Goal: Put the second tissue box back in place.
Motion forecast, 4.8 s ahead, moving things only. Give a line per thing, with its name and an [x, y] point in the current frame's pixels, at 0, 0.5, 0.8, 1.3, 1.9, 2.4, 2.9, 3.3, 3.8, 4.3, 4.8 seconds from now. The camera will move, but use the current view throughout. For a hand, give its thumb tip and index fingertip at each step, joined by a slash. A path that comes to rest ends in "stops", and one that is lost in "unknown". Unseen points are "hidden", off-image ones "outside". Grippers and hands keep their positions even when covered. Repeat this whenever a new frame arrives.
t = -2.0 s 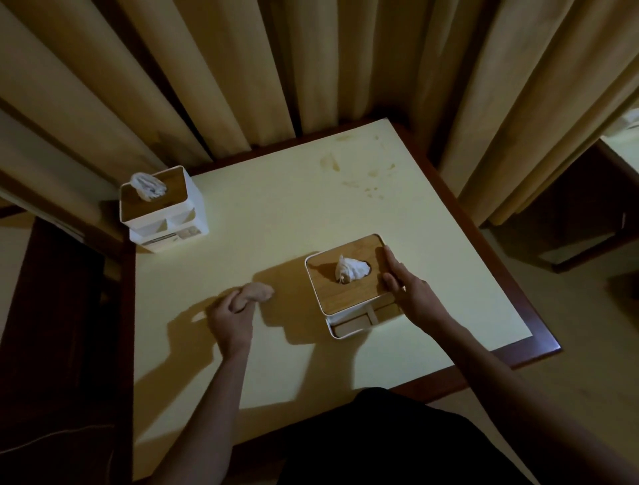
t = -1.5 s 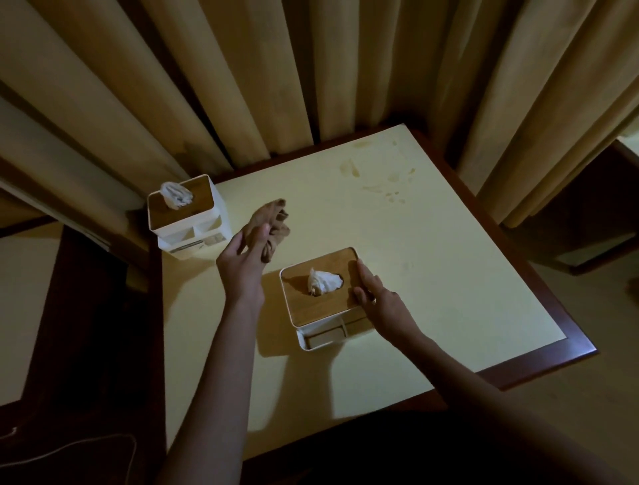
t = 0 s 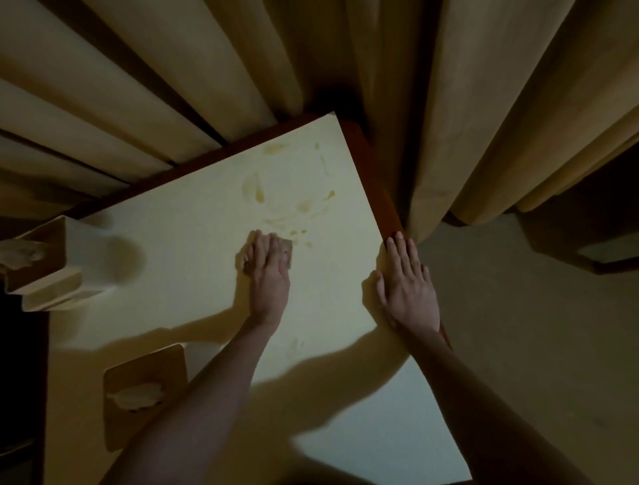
white tissue box with wooden lid: [150, 395] [150, 395] [150, 395] [150, 395] [150, 395] [150, 395] [150, 395] [150, 395] [150, 395] [141, 413] [146, 351]
brown rag: [272, 251] [310, 205] [231, 228] [314, 177] [219, 195] [320, 148] [331, 276] [330, 286] stops
left hand: [282, 253]/[275, 239] [328, 216]/[327, 203] [248, 218]/[237, 215] [339, 175]/[326, 157] [238, 190]/[229, 179] [346, 148]/[337, 133] [348, 284]/[341, 263] [320, 308]/[317, 272] [106, 388]/[100, 362] [126, 454]/[112, 398] [137, 390]/[103, 343]
right hand: [377, 271]/[392, 239] [379, 270]/[393, 239] [378, 269]/[392, 239] [378, 271]/[392, 239] [379, 271]/[393, 241] [377, 271]/[391, 240] [379, 276]/[388, 244] [376, 274]/[379, 246] [196, 386]/[205, 341] [161, 433]/[184, 367] [160, 374]/[178, 309]

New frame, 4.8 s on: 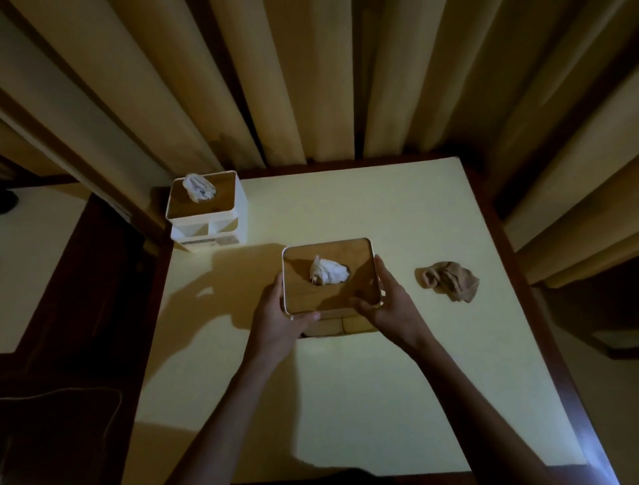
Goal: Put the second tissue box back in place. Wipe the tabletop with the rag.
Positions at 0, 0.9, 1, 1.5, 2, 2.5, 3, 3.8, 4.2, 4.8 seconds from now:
white tissue box with wooden lid: [330, 284] [430, 169] stops
brown rag: [450, 280] [450, 280] [450, 280] [450, 280] [452, 281] [458, 282] [443, 302] [415, 303] [417, 335] [618, 385]
left hand: [319, 314]/[291, 270] [429, 179]/[410, 161] [431, 177]/[413, 160] [427, 205]/[387, 188] [475, 298]/[457, 266] [466, 284]/[460, 272] [453, 291]/[453, 298] [436, 312]/[438, 291] [434, 350]/[455, 334] outside
right hand: [352, 301]/[373, 255] [456, 151]/[449, 148] [456, 154]/[449, 150] [477, 200]/[488, 184] [482, 311]/[491, 278] [491, 323]/[496, 287] [502, 311]/[497, 287] [483, 315]/[479, 290] [517, 368]/[498, 318] outside

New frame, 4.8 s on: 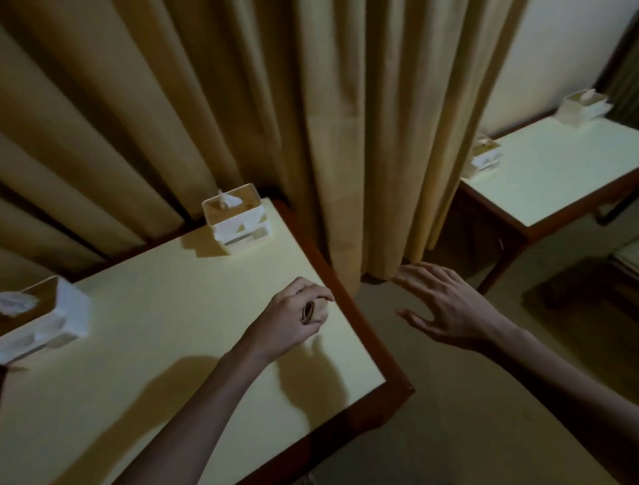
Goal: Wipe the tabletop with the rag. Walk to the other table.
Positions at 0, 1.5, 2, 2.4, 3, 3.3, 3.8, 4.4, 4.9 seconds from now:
brown rag: [313, 310] [604, 108] [611, 89] [582, 70] [576, 65] [578, 76] [526, 166] [527, 192] [527, 193]
left hand: [321, 319]/[334, 301] [633, 108]/[638, 93] [638, 84]/outside [606, 64]/[609, 50] [603, 57]/[599, 48] [602, 70]/[598, 58] [544, 159]/[535, 152] [540, 171]/[513, 173] [484, 155]/[463, 155]
right hand: [397, 308]/[392, 279] outside outside outside/[621, 57] [627, 52]/[608, 53] outside/[612, 53] [580, 129]/[560, 134] [560, 158]/[534, 164] [501, 139]/[492, 142]

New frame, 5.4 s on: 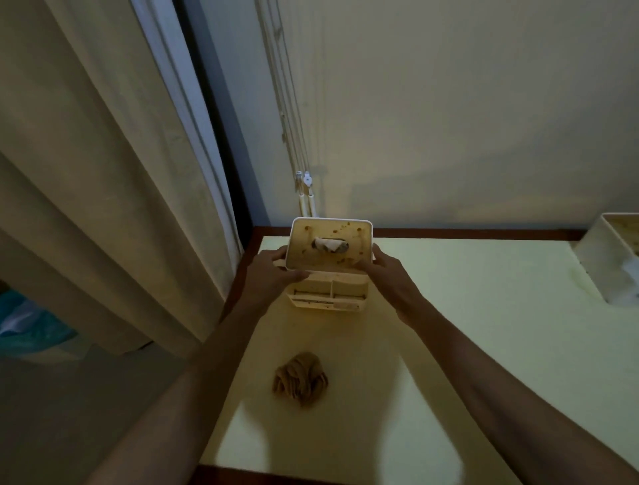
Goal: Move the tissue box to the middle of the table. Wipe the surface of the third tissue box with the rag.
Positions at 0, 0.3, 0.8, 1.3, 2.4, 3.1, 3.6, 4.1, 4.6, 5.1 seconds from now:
brown rag: [301, 378] [301, 378] [301, 378] [305, 370] [359, 314] [390, 305] [411, 327] [402, 322] [404, 328] [400, 327]
stained white tissue box with wooden lid: [329, 260] [415, 303] [445, 358] [433, 359] [438, 355] stops
left hand: [310, 275]/[305, 255] [391, 312]/[374, 282] [417, 366]/[392, 328] [319, 379]/[298, 347] [367, 320]/[366, 295] [401, 321]/[397, 301] [418, 338]/[426, 322] [401, 333]/[408, 320] [419, 330]/[411, 325] [415, 333]/[419, 322]
right hand: [351, 257]/[351, 248] [448, 304]/[441, 286] [482, 360]/[467, 333] [439, 370]/[429, 327] [459, 340]/[467, 294] [461, 383]/[463, 292] [461, 380]/[458, 291] stops

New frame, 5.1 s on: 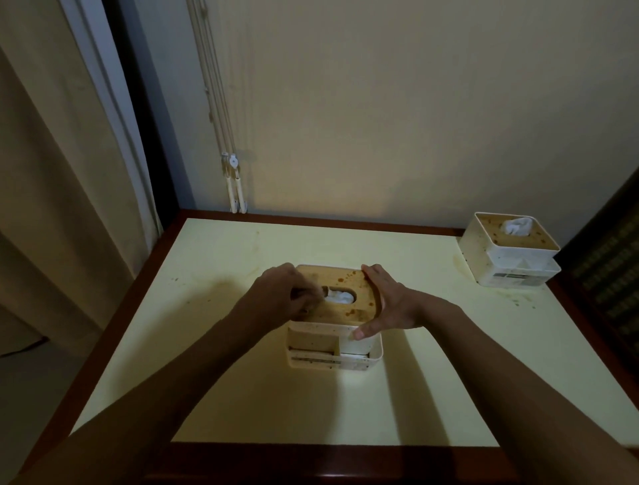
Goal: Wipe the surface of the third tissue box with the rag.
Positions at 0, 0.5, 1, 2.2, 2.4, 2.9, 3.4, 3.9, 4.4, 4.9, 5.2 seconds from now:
brown rag: [308, 295] [310, 276] [295, 300] [291, 278] [304, 339] [293, 291] [287, 327] [297, 279] [299, 343] [304, 338] [304, 301]
stained white tissue box with wooden lid: [335, 314] [334, 312] [331, 314] [312, 323] [314, 322] [312, 321] [323, 324] [336, 330] stops
left hand: [316, 295]/[322, 287] [318, 277]/[316, 267] [301, 305]/[300, 295] [302, 281]/[295, 274] [302, 345]/[291, 351] [301, 292]/[296, 290] [286, 332]/[291, 329] [302, 284]/[303, 269] [304, 348]/[317, 337] [306, 344]/[317, 338] [314, 301]/[308, 301]
right hand: [352, 337]/[360, 264] [349, 336]/[361, 264] [339, 337]/[364, 276] [346, 348]/[340, 278] [346, 347]/[341, 278] [339, 346]/[342, 280] [339, 359]/[359, 300] [359, 356]/[365, 291] stops

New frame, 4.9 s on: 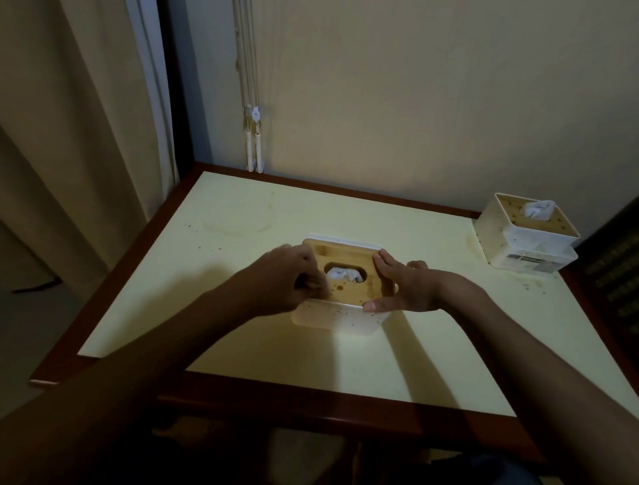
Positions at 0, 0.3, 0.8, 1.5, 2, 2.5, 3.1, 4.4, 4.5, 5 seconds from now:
brown rag: [313, 284] [317, 250] [309, 291] [304, 235] [307, 297] [306, 298] [303, 270] [309, 276] [311, 278] [322, 279]
stained white tissue box with wooden lid: [343, 283] [343, 284] [343, 284] [329, 289] [328, 288] [330, 288] [326, 289] [377, 281] [381, 281] [385, 279]
left hand: [315, 289]/[326, 286] [326, 251]/[320, 252] [309, 303]/[316, 290] [309, 232]/[310, 226] [319, 304]/[322, 294] [311, 307]/[316, 297] [311, 276]/[309, 270] [323, 274]/[324, 265] [325, 273]/[323, 273] [334, 270]/[330, 262]
right hand: [365, 306]/[373, 252] [364, 307]/[373, 252] [366, 307]/[374, 254] [349, 306]/[349, 267] [348, 307]/[349, 266] [350, 307]/[350, 267] [347, 309]/[347, 269] [376, 258]/[382, 244] [370, 261]/[375, 243] [374, 262]/[375, 243]

